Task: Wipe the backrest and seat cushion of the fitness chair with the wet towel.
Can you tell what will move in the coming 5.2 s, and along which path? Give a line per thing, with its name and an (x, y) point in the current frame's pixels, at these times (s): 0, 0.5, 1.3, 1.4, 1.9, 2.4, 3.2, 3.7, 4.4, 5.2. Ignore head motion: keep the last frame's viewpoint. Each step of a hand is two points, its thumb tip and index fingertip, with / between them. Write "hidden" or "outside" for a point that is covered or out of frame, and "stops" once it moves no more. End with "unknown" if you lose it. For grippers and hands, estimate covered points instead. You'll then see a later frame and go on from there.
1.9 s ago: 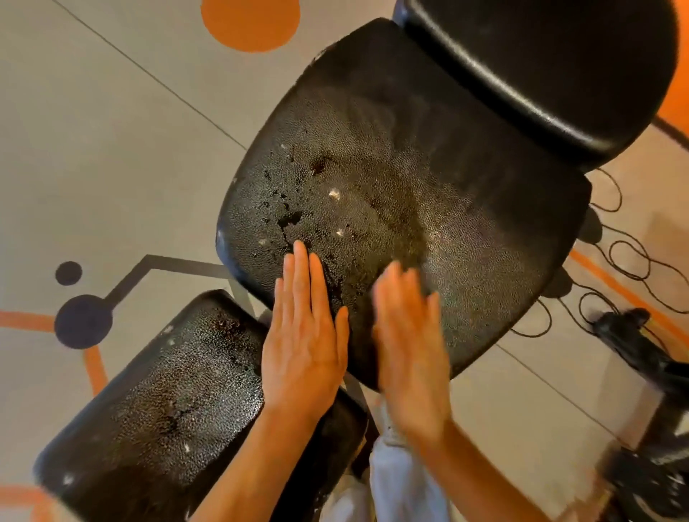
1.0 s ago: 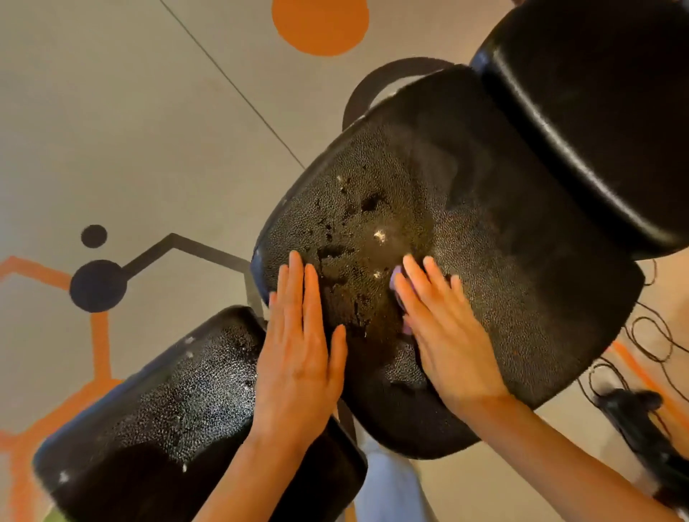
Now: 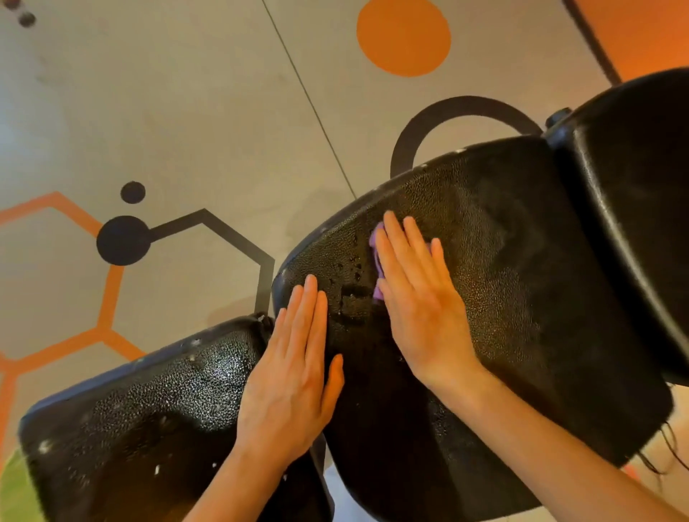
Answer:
purple wet towel: (378, 254) (400, 209) (296, 312) (358, 242) (351, 348) (324, 312) (300, 380) (296, 383) (398, 504) outside
left hand: (338, 356)/(318, 294) (338, 354)/(318, 294) (284, 390)/(254, 326) (283, 388)/(255, 326) (277, 390)/(249, 329) (277, 386)/(248, 328) (265, 411)/(235, 350) (265, 413)/(236, 349) (363, 471)/(374, 401) outside/(455, 494)
right hand: (393, 286)/(389, 236) (414, 226)/(404, 177) (303, 291)/(274, 253) (374, 248)/(357, 199) (370, 367)/(341, 323) (332, 321)/(322, 275) (302, 366)/(281, 326) (303, 389)/(288, 343) outside/(399, 489) outside

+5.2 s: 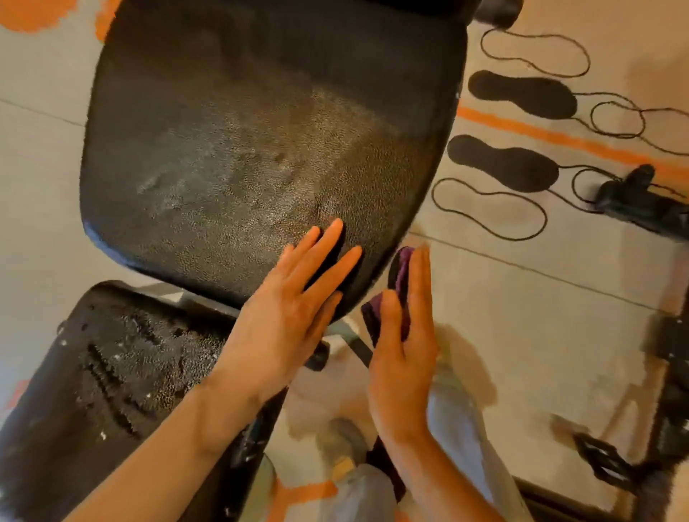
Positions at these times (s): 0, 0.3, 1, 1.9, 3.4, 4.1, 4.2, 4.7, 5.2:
purple wet towel: (398, 288) (347, 334) (420, 222) (407, 226) (461, 96) (464, 47) (448, 92) (446, 146) (439, 152)
left hand: (337, 294)/(356, 247) (347, 277)/(367, 234) (353, 277)/(380, 236) (398, 175)/(419, 130) (413, 96)/(424, 54) (412, 100)/(418, 61) (413, 98)/(419, 59) (410, 95)/(419, 54) (287, 142)/(290, 101)
right hand: (389, 290)/(418, 249) (333, 330)/(378, 299) (412, 237)/(442, 208) (403, 230)/(419, 191) (477, 79)/(466, 65) (471, 49)/(471, 34) (435, 110)/(450, 71) (429, 152)/(469, 114) (420, 156)/(458, 104)

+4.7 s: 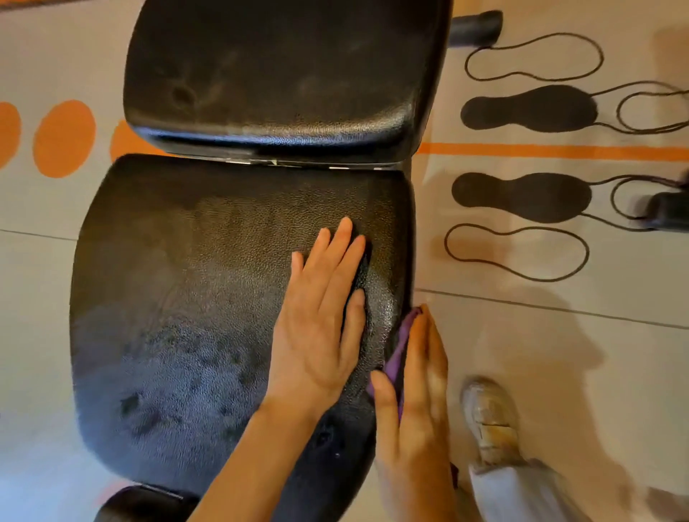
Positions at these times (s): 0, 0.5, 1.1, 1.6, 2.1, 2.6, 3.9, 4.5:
purple wet towel: (398, 355) (379, 407) (285, 351) (293, 468) (279, 423) (159, 218) (102, 182) (84, 239)
left hand: (353, 284)/(356, 232) (224, 398)/(225, 338) (125, 389)/(111, 339) (222, 397)/(195, 354) (219, 398)/(199, 350) (112, 312)/(84, 281) (85, 314)/(98, 306) (90, 314)/(103, 308)
right hand: (381, 366)/(420, 307) (359, 411)/(390, 345) (289, 367)/(274, 303) (318, 486)/(287, 450) (303, 425)/(281, 405) (176, 222)/(152, 196) (79, 168)/(107, 180) (64, 230)/(88, 236)

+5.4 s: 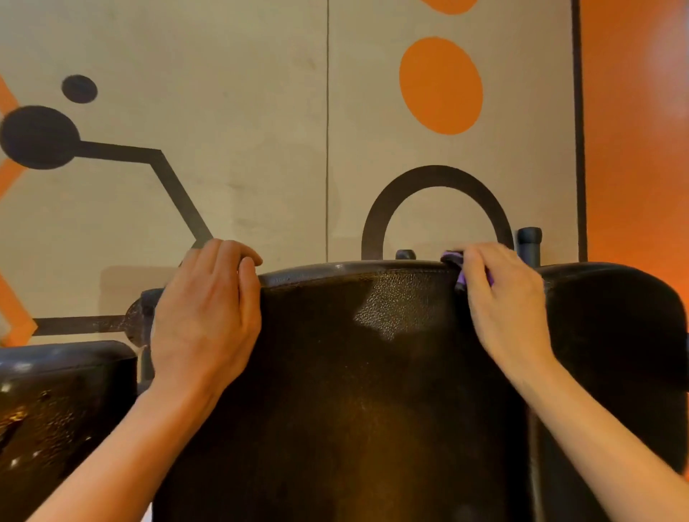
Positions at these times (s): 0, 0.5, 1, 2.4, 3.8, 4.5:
purple wet towel: (460, 271) (410, 258) (309, 262) (241, 299) (127, 341) (88, 489)
left hand: (246, 257)/(252, 268) (240, 253)/(248, 278) (237, 255)/(247, 279) (185, 292)/(184, 253) outside outside
right hand: (468, 252)/(448, 256) (423, 250)/(405, 249) (316, 264)/(312, 247) (234, 281)/(238, 273) (145, 360)/(127, 320) outside/(116, 456)

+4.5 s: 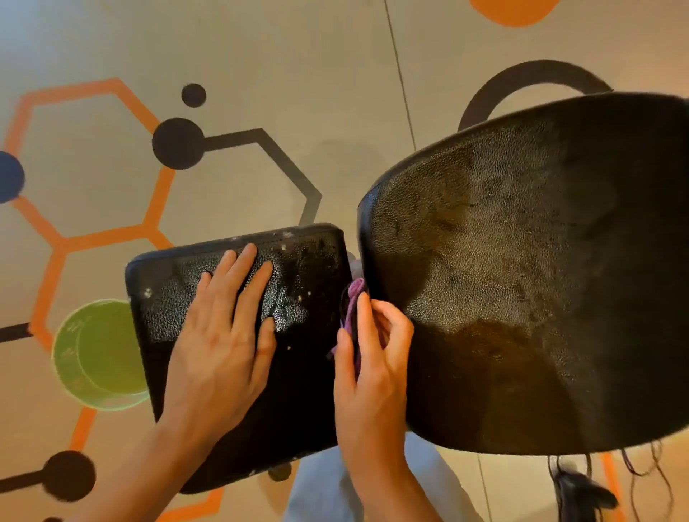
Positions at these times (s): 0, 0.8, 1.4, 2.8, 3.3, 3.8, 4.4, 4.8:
purple wet towel: (351, 310) (363, 354) (356, 305) (310, 399) (178, 453) (295, 390) (203, 385) (222, 358)
left hand: (267, 315)/(258, 260) (268, 312)/(257, 260) (267, 313)/(259, 263) (241, 350)/(279, 312) (239, 347)/(277, 314) (239, 350)/(277, 313) (210, 306)/(253, 273) (207, 308)/(255, 275)
right hand: (347, 330)/(361, 290) (365, 368)/(374, 335) (352, 320)/(363, 290) (296, 417)/(340, 396) (162, 472)/(211, 430) (298, 411)/(330, 375) (188, 399)/(235, 366) (198, 389)/(243, 348)

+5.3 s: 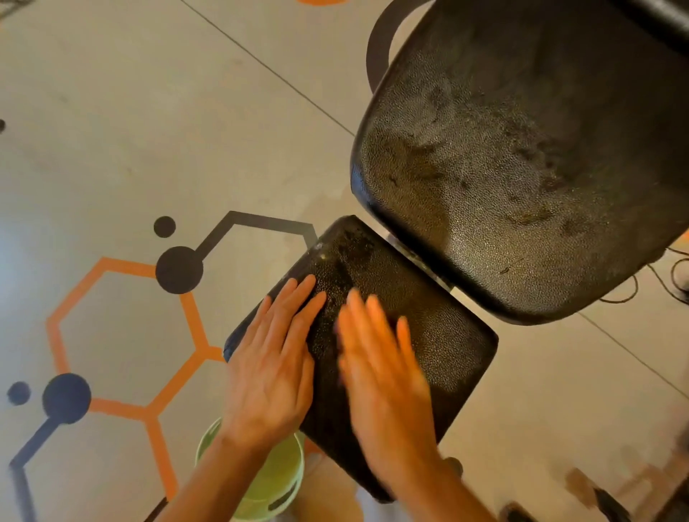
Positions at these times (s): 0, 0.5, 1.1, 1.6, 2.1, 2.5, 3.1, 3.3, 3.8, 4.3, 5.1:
purple wet towel: (338, 336) (355, 246) (275, 326) (318, 239) (289, 259) (261, 293) (302, 251) (232, 347) (269, 286) (229, 337) (279, 365)
left hand: (304, 344)/(320, 291) (305, 340)/(320, 290) (265, 339)/(276, 302) (276, 343)/(271, 297) (276, 341)/(269, 294) (272, 341)/(267, 294) (207, 364)/(206, 313) (238, 356)/(198, 318) (211, 368)/(205, 308) (210, 378)/(193, 314) (281, 381)/(241, 325)
right hand: (346, 359)/(344, 307) (359, 259)/(375, 215) (276, 346)/(279, 295) (316, 240)/(329, 201) (280, 259)/(289, 243) (263, 290)/(262, 286) (299, 239)/(300, 245) (227, 330)/(226, 324) (257, 263)/(262, 265) (215, 326)/(224, 323) (309, 382)/(253, 365)

